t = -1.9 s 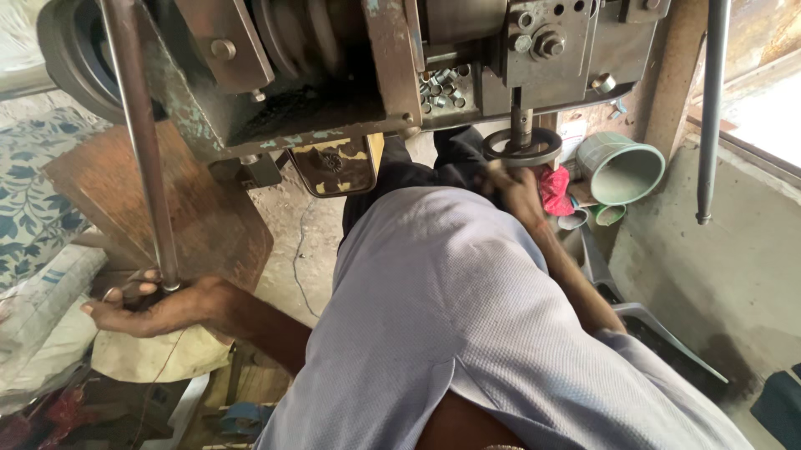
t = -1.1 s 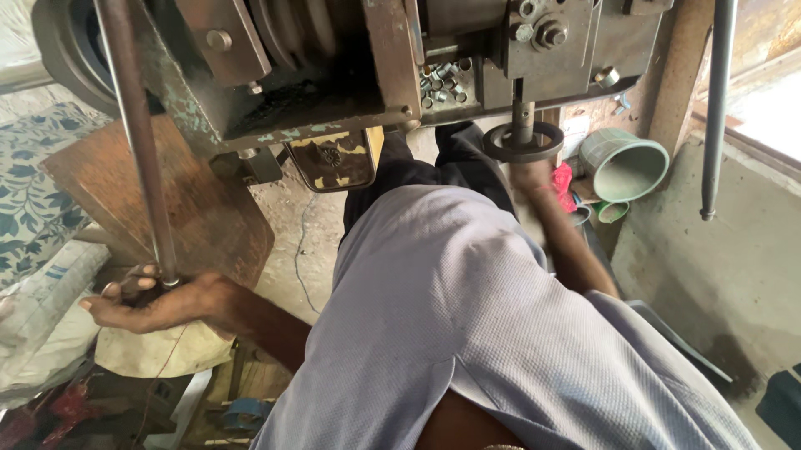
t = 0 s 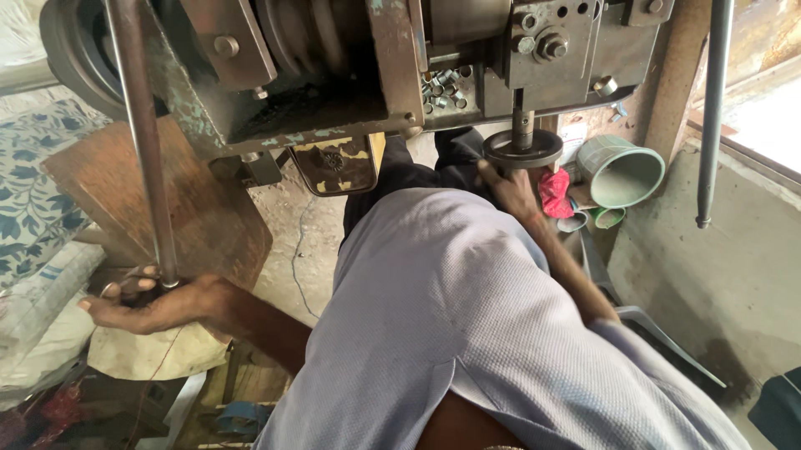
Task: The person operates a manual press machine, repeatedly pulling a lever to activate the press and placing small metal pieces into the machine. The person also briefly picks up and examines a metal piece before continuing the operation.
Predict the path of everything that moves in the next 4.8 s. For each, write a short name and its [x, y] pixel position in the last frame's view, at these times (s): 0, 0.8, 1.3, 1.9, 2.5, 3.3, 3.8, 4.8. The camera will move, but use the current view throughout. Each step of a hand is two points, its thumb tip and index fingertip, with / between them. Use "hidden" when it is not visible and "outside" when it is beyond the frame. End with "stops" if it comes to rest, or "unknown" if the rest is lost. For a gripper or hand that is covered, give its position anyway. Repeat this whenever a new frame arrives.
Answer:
right hand: [487, 165]/[488, 170] [532, 153]/[517, 171] [495, 177]/[493, 178] [535, 163]/[530, 150] [576, 146]/[535, 149] [532, 174]/[524, 175] [485, 176]/[477, 172] [582, 141]/[540, 153]

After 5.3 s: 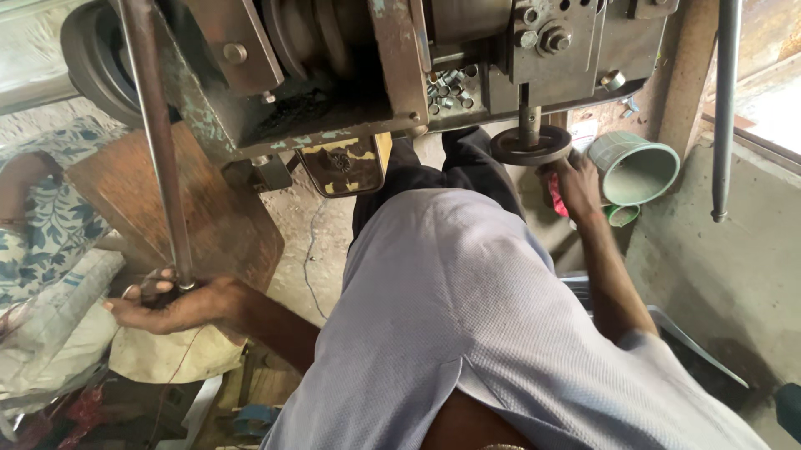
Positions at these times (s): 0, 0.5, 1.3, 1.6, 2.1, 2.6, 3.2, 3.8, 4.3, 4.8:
right hand: [555, 160]/[547, 169] [503, 153]/[501, 147] [577, 144]/[537, 154] [584, 140]/[545, 160] [552, 168]/[545, 173] [494, 156]/[498, 155] [542, 147]/[524, 169] [572, 138]/[538, 153] [533, 171]/[528, 183] [509, 163]/[506, 159]

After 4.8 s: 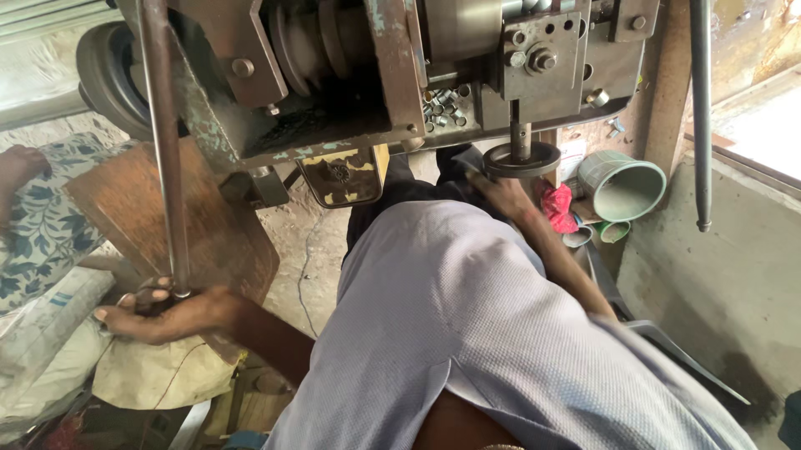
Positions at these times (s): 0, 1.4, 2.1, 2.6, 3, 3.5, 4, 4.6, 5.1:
left hand: [106, 323]/[127, 302] [108, 320]/[130, 301] [103, 320]/[116, 301] [108, 320]/[134, 303] [106, 320]/[134, 302] [106, 320]/[133, 303] [184, 283]/[137, 304] [105, 321]/[135, 302] [111, 321]/[136, 304]
right hand: [501, 180]/[498, 175] [527, 162]/[525, 162] [483, 180]/[488, 178] [533, 161]/[513, 184] [579, 156]/[536, 170] [516, 172]/[514, 172] [522, 167]/[515, 163] [493, 175]/[492, 183] [574, 155]/[533, 167]

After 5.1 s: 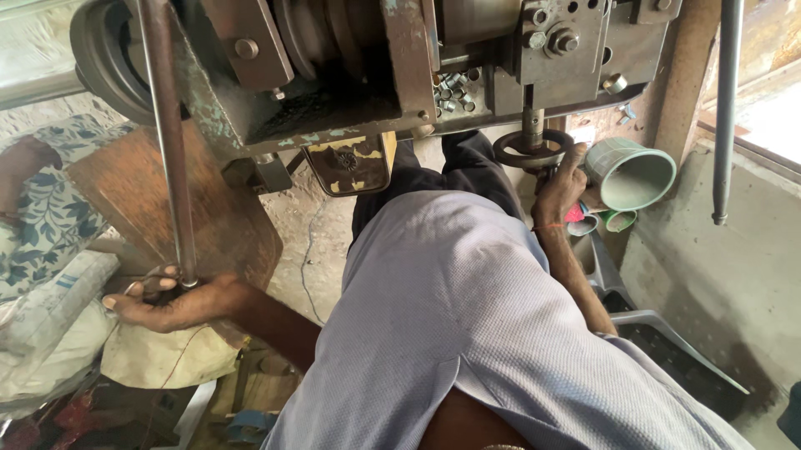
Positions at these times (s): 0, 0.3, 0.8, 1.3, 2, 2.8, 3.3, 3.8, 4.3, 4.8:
left hand: [112, 309]/[137, 292] [113, 309]/[136, 290] [119, 304]/[145, 288] [102, 308]/[128, 293] [109, 305]/[142, 292] [164, 277]/[122, 296] [135, 302]/[126, 285] [111, 306]/[135, 292] [110, 301]/[136, 290] [106, 300]/[135, 289]
right hand: [586, 145]/[542, 156] [592, 144]/[547, 163] [556, 176]/[545, 183] [491, 163]/[497, 161] [581, 147]/[549, 144] [544, 157]/[543, 156] [528, 162]/[520, 153] [489, 163]/[494, 160] [580, 143]/[540, 151] [496, 162]/[501, 159]

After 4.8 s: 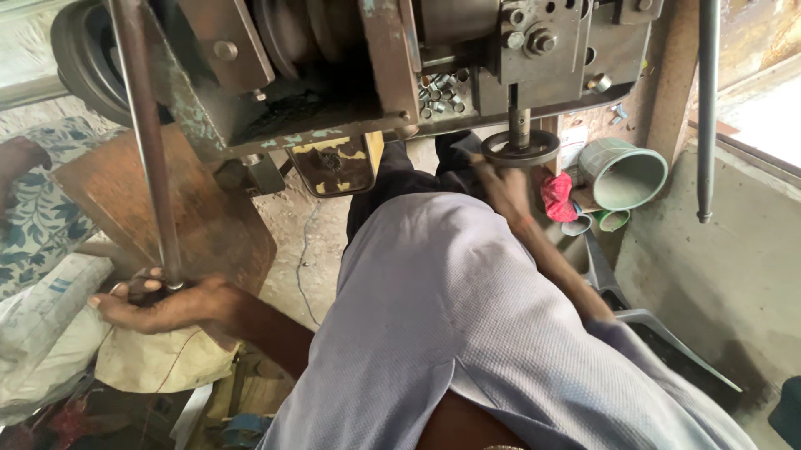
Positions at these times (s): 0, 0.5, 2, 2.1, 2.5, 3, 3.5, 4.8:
long steel lever with knob: [149, 144] [157, 152] [242, 171] [242, 174] [221, 170] [218, 172] [222, 181] [258, 193]
dark metal handwheel: [519, 148] [514, 152] [508, 227] stops
small shiny metal sleeve: hidden hidden hidden outside [543, 122] [496, 137] [475, 153] [508, 144]
left hand: [91, 306]/[121, 294] [115, 295]/[141, 291] [280, 250]/[258, 229] [279, 252]/[256, 232] [267, 256]/[244, 235] [262, 256]/[241, 236] [263, 255]/[242, 235] [286, 247]/[265, 229]

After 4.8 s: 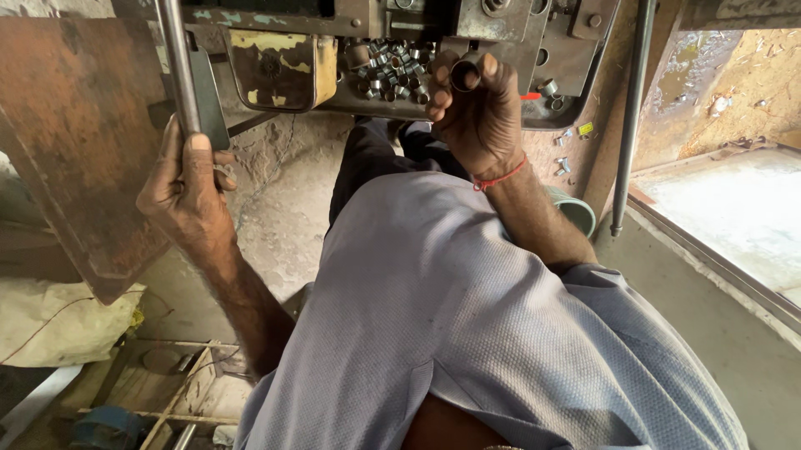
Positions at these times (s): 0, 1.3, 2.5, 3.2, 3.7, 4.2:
long steel lever with knob: [179, 60] [176, 80] [126, 26] [150, 23] [170, 37] [171, 38]
small shiny metal sleeve: [466, 76] [418, 67] [485, 104] hidden hidden hidden
left hand: [197, 138]/[177, 113] [188, 137]/[167, 114] [156, 142]/[144, 120] [177, 142]/[165, 121] [194, 143]/[179, 124] [196, 143]/[183, 124]
right hand: [494, 57]/[471, 83] [425, 83]/[458, 39] [482, 87]/[482, 83] [518, 12]/outside outside outside

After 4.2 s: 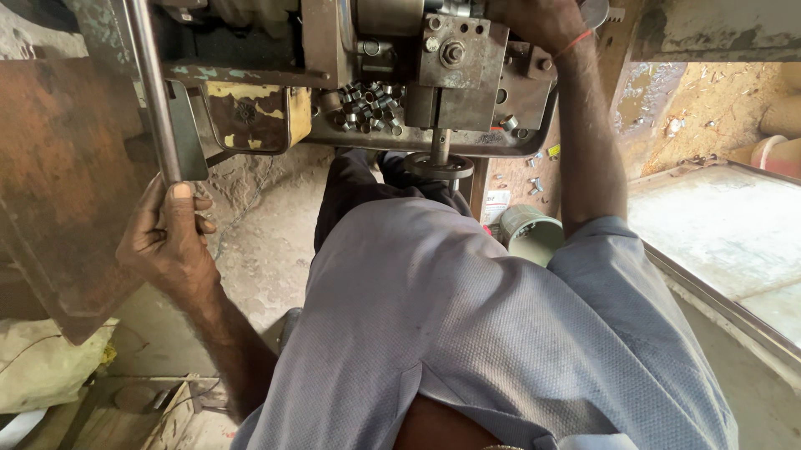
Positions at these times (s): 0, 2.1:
long steel lever with knob: [154, 87] [178, 97]
left hand: [179, 187]/[165, 168] [194, 191]/[182, 177]
right hand: [494, 11]/[501, 7] outside

